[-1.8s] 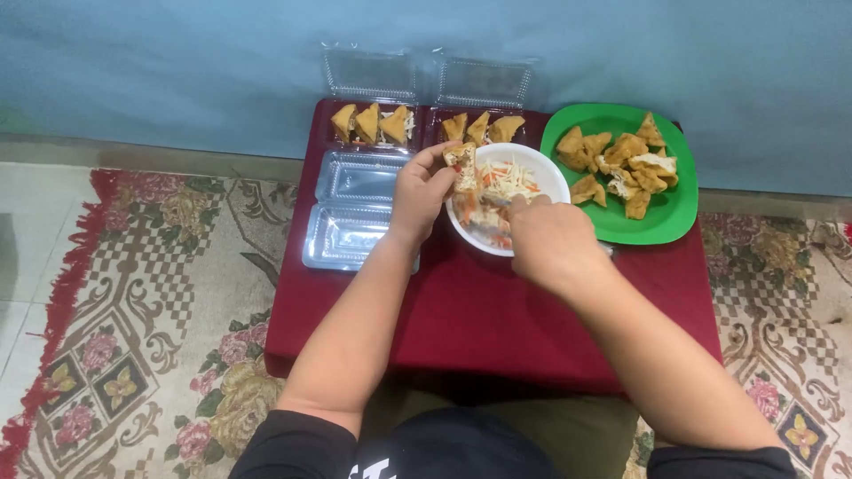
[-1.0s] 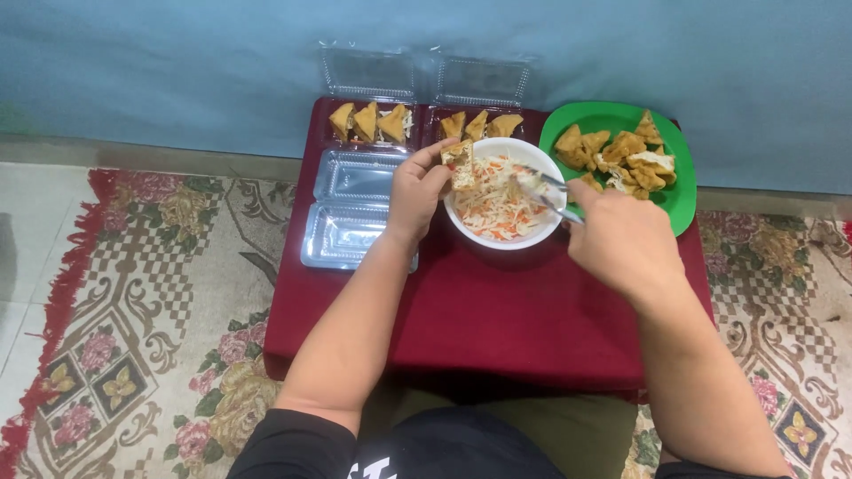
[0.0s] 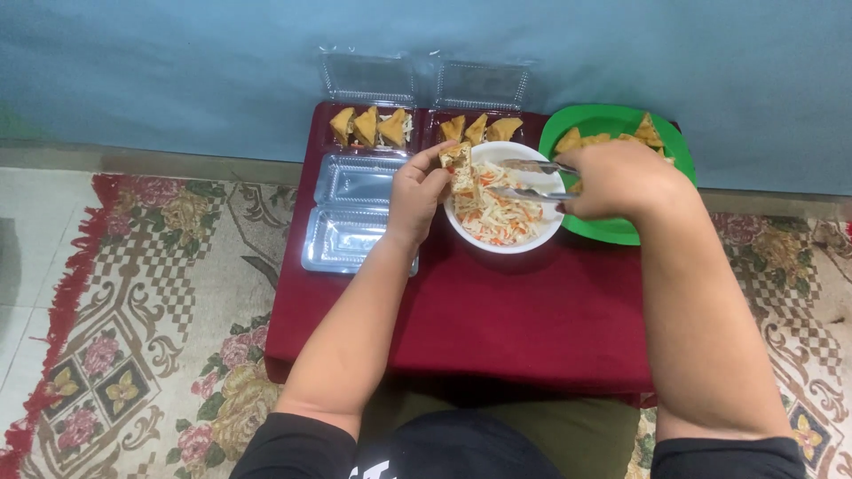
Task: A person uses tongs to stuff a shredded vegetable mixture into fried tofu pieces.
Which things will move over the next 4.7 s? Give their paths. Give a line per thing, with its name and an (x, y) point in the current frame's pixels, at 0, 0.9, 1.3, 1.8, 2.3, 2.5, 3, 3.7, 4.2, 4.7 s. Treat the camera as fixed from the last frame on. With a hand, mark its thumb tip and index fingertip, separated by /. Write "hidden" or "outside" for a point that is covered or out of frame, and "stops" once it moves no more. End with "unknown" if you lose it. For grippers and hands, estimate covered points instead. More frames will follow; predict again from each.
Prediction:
metal tongs: (552, 184) (526, 193) (564, 213) (548, 204) (566, 212) (543, 215) (552, 198) (543, 195) (562, 191) (559, 215)
left hand: (446, 177)/(452, 147) (447, 179)/(453, 146) (445, 177)/(451, 147) (445, 179)/(453, 147) (446, 176)/(457, 143) (450, 179)/(456, 136) (453, 181)/(455, 137) (465, 184)/(463, 138) (465, 173)/(464, 126) (455, 177)/(450, 130)
right hand: (564, 202)/(566, 167) (542, 212)/(534, 190) (588, 230)/(565, 202) (576, 227)/(552, 193) (591, 235)/(570, 194) (570, 236)/(544, 201) (568, 223)/(556, 187) (545, 219)/(541, 181) (566, 220)/(562, 177) (569, 239)/(558, 202)

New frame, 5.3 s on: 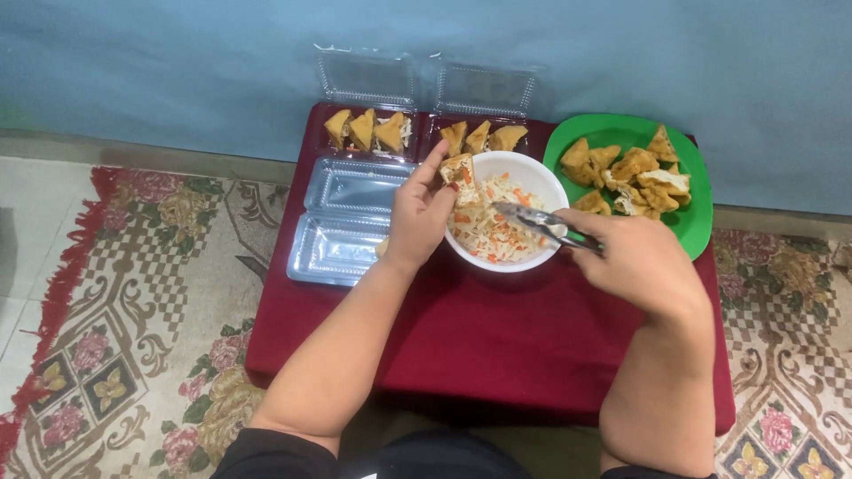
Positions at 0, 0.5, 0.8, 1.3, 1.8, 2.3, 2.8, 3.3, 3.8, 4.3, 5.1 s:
metal tongs: (559, 230) (549, 215) (546, 218) (593, 236) (572, 233) (579, 227) (559, 213) (541, 213) (551, 213) (551, 221) (575, 227)
right hand: (579, 252)/(557, 215) (568, 235)/(546, 192) (564, 241)/(540, 195) (634, 267)/(597, 209) (616, 256)/(578, 218) (610, 254)/(584, 211) (570, 242)/(556, 198) (547, 241)/(538, 199) (557, 239)/(550, 196) (567, 252)/(555, 203) (597, 252)/(580, 207)

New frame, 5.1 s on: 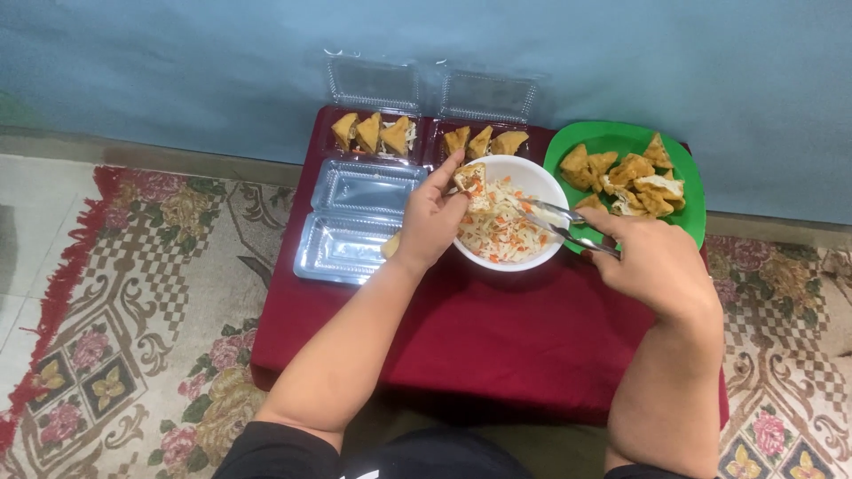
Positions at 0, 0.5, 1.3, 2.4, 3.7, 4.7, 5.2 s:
left hand: (464, 198)/(459, 152) (460, 201)/(461, 151) (464, 204)/(463, 152) (463, 199)/(471, 157) (464, 206)/(474, 173) (461, 206)/(468, 157) (462, 204)/(467, 154)
right hand: (598, 254)/(581, 211) (585, 260)/(572, 225) (577, 255)/(569, 214) (589, 256)/(585, 212) (596, 261)/(578, 221) (601, 255)/(578, 217) (589, 250)/(576, 206)

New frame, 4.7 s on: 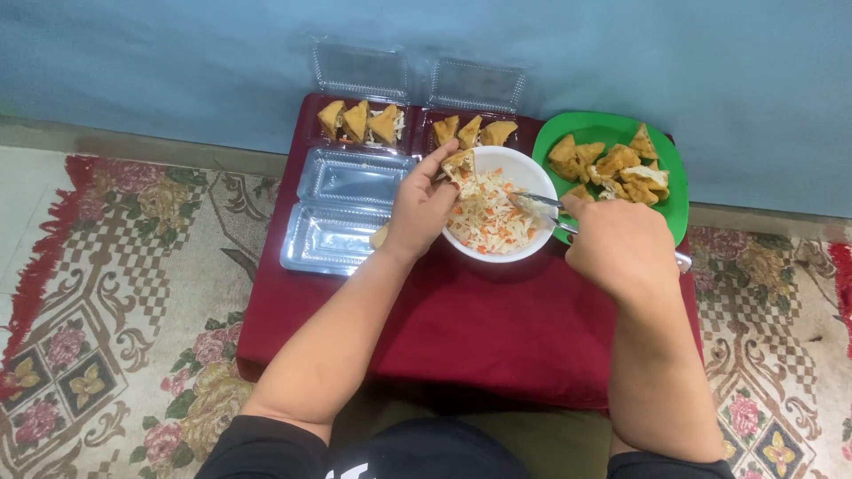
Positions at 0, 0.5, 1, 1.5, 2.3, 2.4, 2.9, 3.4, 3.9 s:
metal tongs: (562, 216) (560, 207) (529, 207) (561, 184) (553, 187) (553, 187) (552, 186) (550, 196) (564, 225)
left hand: (449, 195)/(455, 146) (449, 193)/(454, 143) (449, 194)/(452, 146) (448, 186)/(451, 139) (450, 200)/(458, 144) (454, 199)/(459, 145) (445, 192)/(459, 145) (444, 183)/(451, 144) (466, 198)/(456, 141)
right hand: (586, 243)/(564, 206) (574, 238)/(562, 194) (537, 238)/(529, 194) (553, 213)/(563, 171) (553, 217)/(560, 176) (555, 216)/(561, 174) (555, 216)/(561, 177) (556, 225)/(559, 183) (592, 256)/(567, 206)

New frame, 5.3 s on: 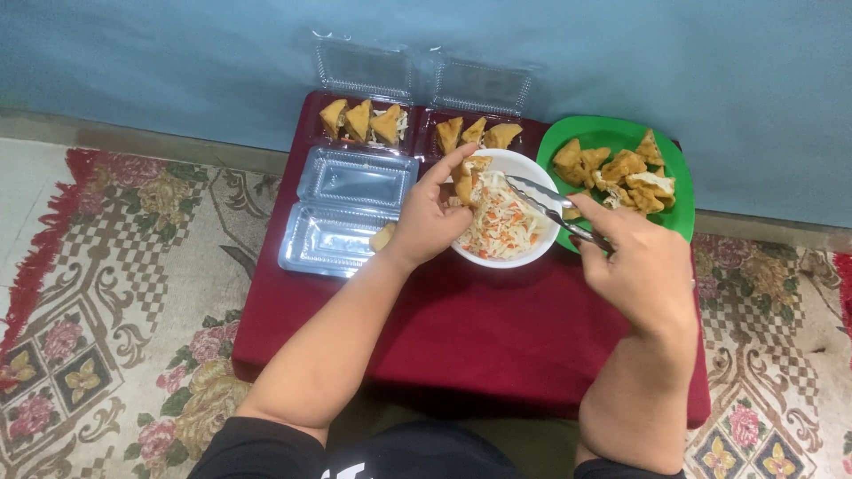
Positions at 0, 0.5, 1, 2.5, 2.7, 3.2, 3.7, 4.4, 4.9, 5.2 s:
metal tongs: (566, 216) (532, 216) (544, 228) (547, 202) (546, 202) (548, 206) (538, 244) (528, 234) (530, 223) (525, 223)
fried tofu piece: (467, 177) (462, 173) (467, 173) (456, 180) (457, 180) (456, 179) (454, 165) stops
left hand: (467, 212)/(477, 148) (473, 204)/(462, 143) (467, 211)/(468, 144) (447, 193)/(458, 154) (452, 195)/(459, 154) (452, 196)/(458, 159) (461, 193)/(448, 138) (458, 195)/(445, 137) stops
right hand: (590, 244)/(575, 198) (548, 241)/(537, 203) (556, 255)/(545, 209) (553, 235)/(556, 188) (551, 234)/(553, 189) (555, 235)/(557, 192) (550, 266)/(529, 223) (544, 254)/(519, 220) (534, 226)/(506, 215) (550, 237)/(519, 211)

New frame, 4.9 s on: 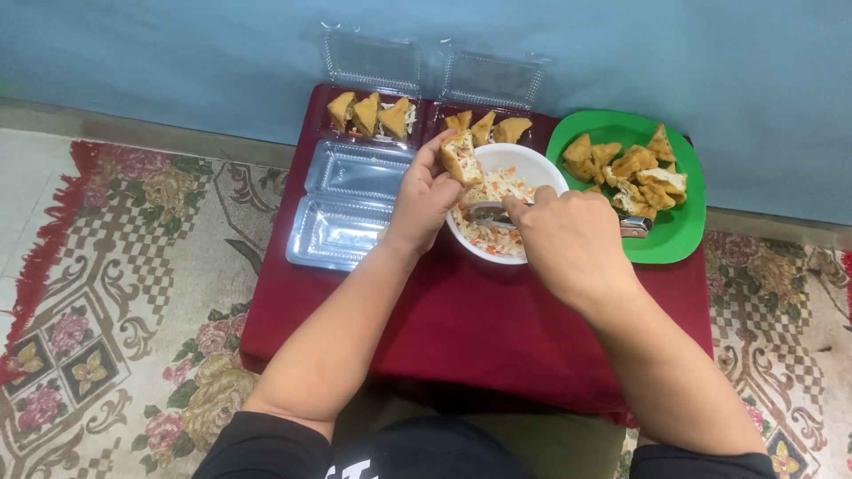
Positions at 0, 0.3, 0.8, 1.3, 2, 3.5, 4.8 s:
metal tongs: (539, 217) (534, 217) (561, 200) (541, 195) (562, 179) (555, 231) (562, 214)
right hand: (543, 220)/(514, 209) (560, 231)/(528, 205) (570, 229)/(561, 182) (548, 224)/(545, 179) (553, 208)/(567, 164) (566, 252)/(549, 210) (569, 234)/(559, 198)

